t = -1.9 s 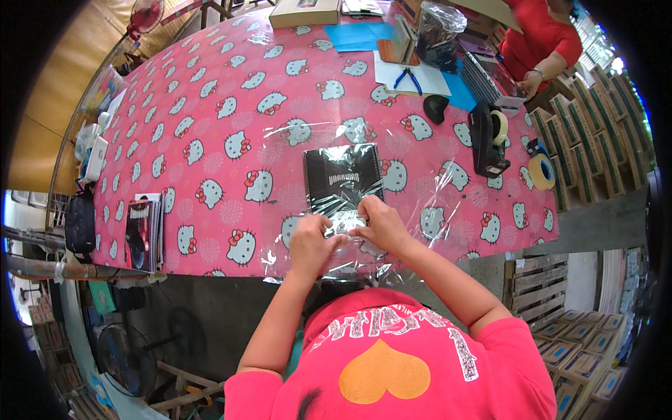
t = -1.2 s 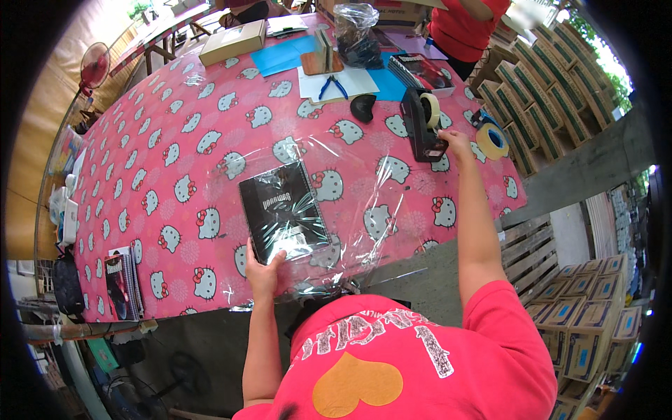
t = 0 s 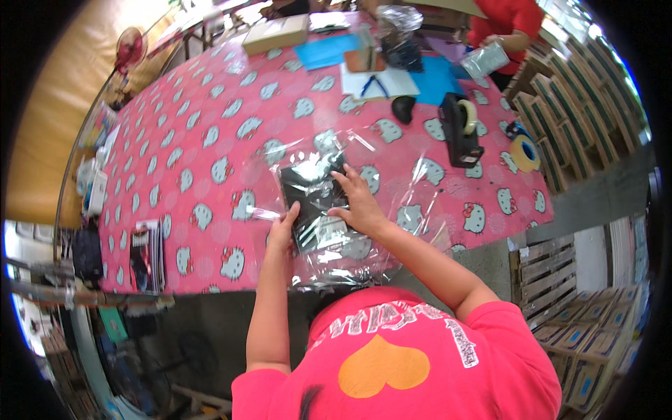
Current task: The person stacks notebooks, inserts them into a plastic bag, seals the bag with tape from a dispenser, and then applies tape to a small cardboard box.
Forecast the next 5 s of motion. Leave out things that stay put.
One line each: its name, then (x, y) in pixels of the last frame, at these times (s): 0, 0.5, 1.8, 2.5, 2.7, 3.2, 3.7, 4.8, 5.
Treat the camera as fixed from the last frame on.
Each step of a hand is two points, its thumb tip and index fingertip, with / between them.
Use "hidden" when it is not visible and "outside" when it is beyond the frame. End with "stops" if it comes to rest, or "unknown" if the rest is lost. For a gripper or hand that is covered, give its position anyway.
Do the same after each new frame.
stack of black spiral notebooks: (318, 202) (471, 149) (473, 90) hidden hidden hidden hidden hidden hidden
stack of black spiral notebooks: (146, 257) (146, 257) (146, 257) (148, 264) (136, 267) (208, 203) (277, 204) (295, 195) (300, 205)
clear plastic wrapping sheet: (318, 202) (471, 149) (473, 90) hidden hidden hidden hidden hidden hidden
left hand: (296, 208)/(298, 214) (415, 193)/(404, 131) (225, 261)/(204, 255) (141, 254)/(148, 257) (132, 270)/(133, 255) (206, 238)/(189, 198) (267, 226)/(255, 202) (293, 225)/(276, 201) (285, 229)/(261, 200)
right hand: (327, 222)/(333, 176) (501, 155)/(499, 104) (348, 215)/(339, 188) (158, 254)/(171, 255) (148, 259)/(157, 253) (241, 224)/(255, 181) (386, 207)/(394, 182) (317, 219)/(320, 196) (337, 224)/(333, 205)

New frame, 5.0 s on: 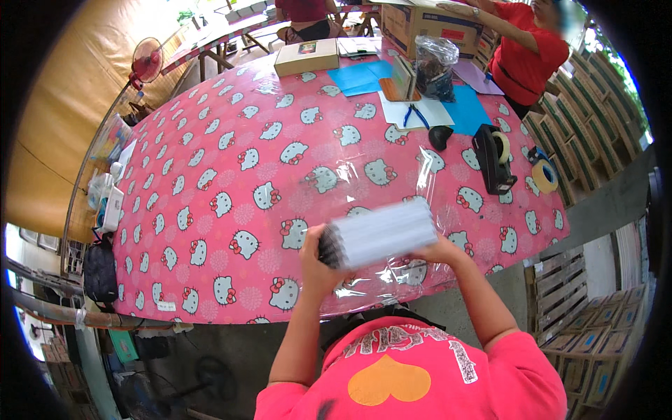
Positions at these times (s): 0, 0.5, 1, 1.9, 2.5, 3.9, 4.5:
stack of black spiral notebooks: (378, 235) (386, 221) (379, 241) (369, 225) (364, 216) (370, 215) (348, 221)
clear plastic wrapping sheet: (368, 226) (368, 226) (368, 226) (382, 225) (388, 222) (371, 210) (358, 224)
left hand: (360, 258)/(336, 230) (355, 247)/(331, 214) (365, 272)/(351, 251) (355, 218)/(352, 225) (338, 206)/(318, 207) (376, 229)/(322, 207) (341, 227)/(303, 214)
right hand: (400, 252)/(394, 234) (422, 239)/(403, 194) (394, 260)/(400, 214) (448, 211)/(452, 208) (450, 214)/(452, 212) (380, 135)/(383, 134) (375, 228)/(389, 215)

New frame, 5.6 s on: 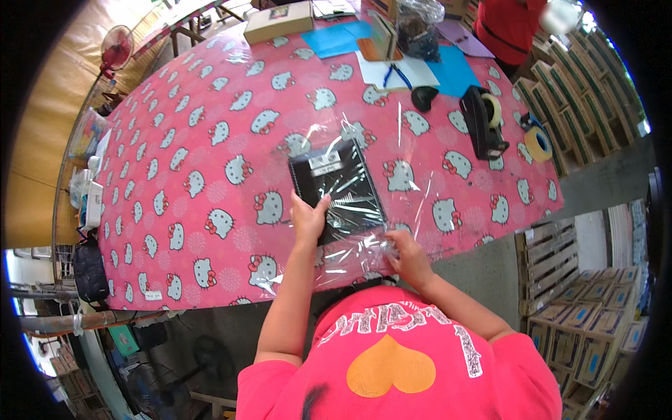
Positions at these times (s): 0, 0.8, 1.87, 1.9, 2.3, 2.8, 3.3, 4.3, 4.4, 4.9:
clear plastic wrapping sheet: (346, 205) (336, 205) (325, 198) (327, 195) (333, 196) (331, 198) (334, 195) (339, 196) stops
left hand: (326, 196)/(291, 189) (316, 196)/(292, 190) (308, 204)/(293, 194) (297, 205)/(281, 197) (309, 175)/(298, 155) (307, 212)/(306, 194) (317, 209)/(304, 179) (344, 212)/(336, 174) stops
right hand: (387, 255)/(388, 235) (336, 205)/(341, 172) (316, 192)/(325, 191) (320, 190)/(328, 191) (333, 188)/(336, 193) (335, 190)/(333, 191) (346, 226)/(328, 174) (503, 137)/(519, 133) (505, 133)/(520, 132) (480, 155)/(481, 153)

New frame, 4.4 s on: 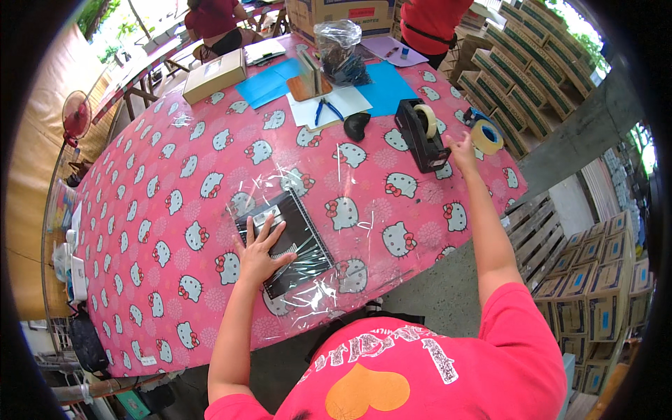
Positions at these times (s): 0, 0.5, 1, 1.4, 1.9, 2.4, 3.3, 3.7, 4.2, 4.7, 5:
left hand: (297, 260)/(282, 225) (297, 260)/(283, 224) (301, 261)/(273, 215) (287, 291)/(281, 275) (255, 237)/(244, 227) (258, 222)/(252, 217) (263, 215)/(263, 213) (263, 216)/(256, 218) (263, 222)/(261, 212) (263, 227)/(262, 216) (259, 228)/(257, 219)
right hand: (446, 137)/(463, 131) (424, 168)/(426, 165) (306, 250)/(322, 226) (327, 233)/(333, 223) (308, 209)/(313, 199) (286, 199)/(288, 197) (268, 202)/(279, 200) (272, 204)/(273, 198) (274, 216)/(271, 210) (447, 146)/(450, 147) (445, 143)/(444, 145)

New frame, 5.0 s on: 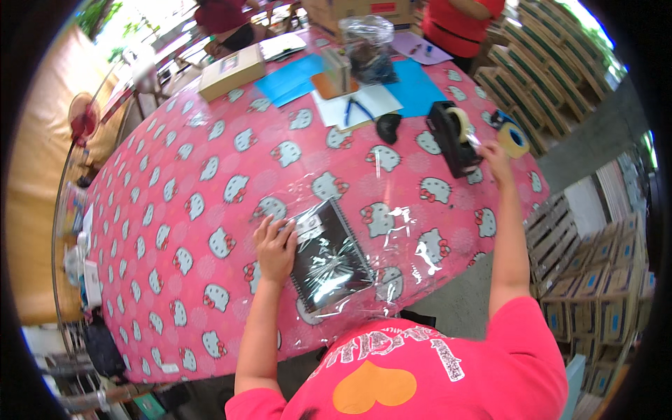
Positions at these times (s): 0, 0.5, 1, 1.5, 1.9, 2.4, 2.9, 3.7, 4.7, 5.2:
stack of black spiral notebooks: (326, 256) (326, 256) (326, 252) (314, 238) (311, 245) (318, 265) stops
clear plastic wrapping sheet: (326, 258) (326, 261) (326, 259) (313, 237) (310, 243) (314, 264) (314, 264) (320, 262) (301, 251) (307, 252)
left hand: (293, 235)/(291, 225) (298, 231)/(296, 221) (292, 217)/(280, 216) (297, 276)/(271, 245) (312, 281)/(271, 240) (246, 266)/(221, 222) (256, 238)/(251, 218) (321, 312)/(307, 304) (298, 315)/(278, 272) (312, 326)/(299, 271)
right hand: (478, 147)/(477, 149) (305, 203)/(315, 201) (340, 225)/(357, 212) (353, 241)/(352, 197) (351, 258)/(345, 192) (366, 236)/(349, 168) (398, 234)/(394, 233) (362, 284)/(343, 253) (354, 297)/(296, 287) (350, 307)/(297, 293)

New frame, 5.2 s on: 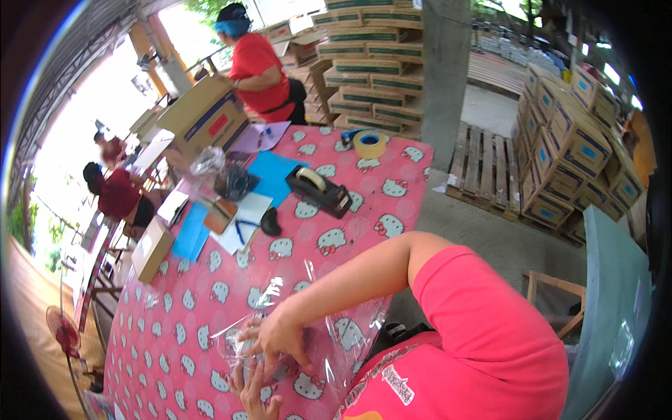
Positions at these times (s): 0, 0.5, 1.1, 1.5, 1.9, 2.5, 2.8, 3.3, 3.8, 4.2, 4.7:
clear plastic wrapping sheet: (258, 349) (266, 337) (259, 338) (259, 341) (257, 338) (255, 343) (252, 339) (254, 348) (258, 348) (259, 346) (256, 335)
left hand: (285, 393)/(262, 363) (295, 372)/(268, 355) (298, 378)/(269, 348) (299, 379)/(270, 346) (298, 368)/(273, 332) (269, 364)/(257, 355) (231, 357)/(213, 349) (235, 339)/(229, 327) (267, 362)/(254, 357) (260, 352)/(242, 346) (246, 339)/(242, 336)
right hand: (313, 366)/(272, 378) (330, 180)/(333, 178) (325, 234)/(330, 234) (262, 344)/(264, 323) (253, 340)/(264, 323) (282, 358)/(275, 352) (239, 306)/(231, 296) (276, 347)/(241, 323) (271, 341)/(257, 341) (263, 339)/(251, 329) (250, 324)/(249, 318)

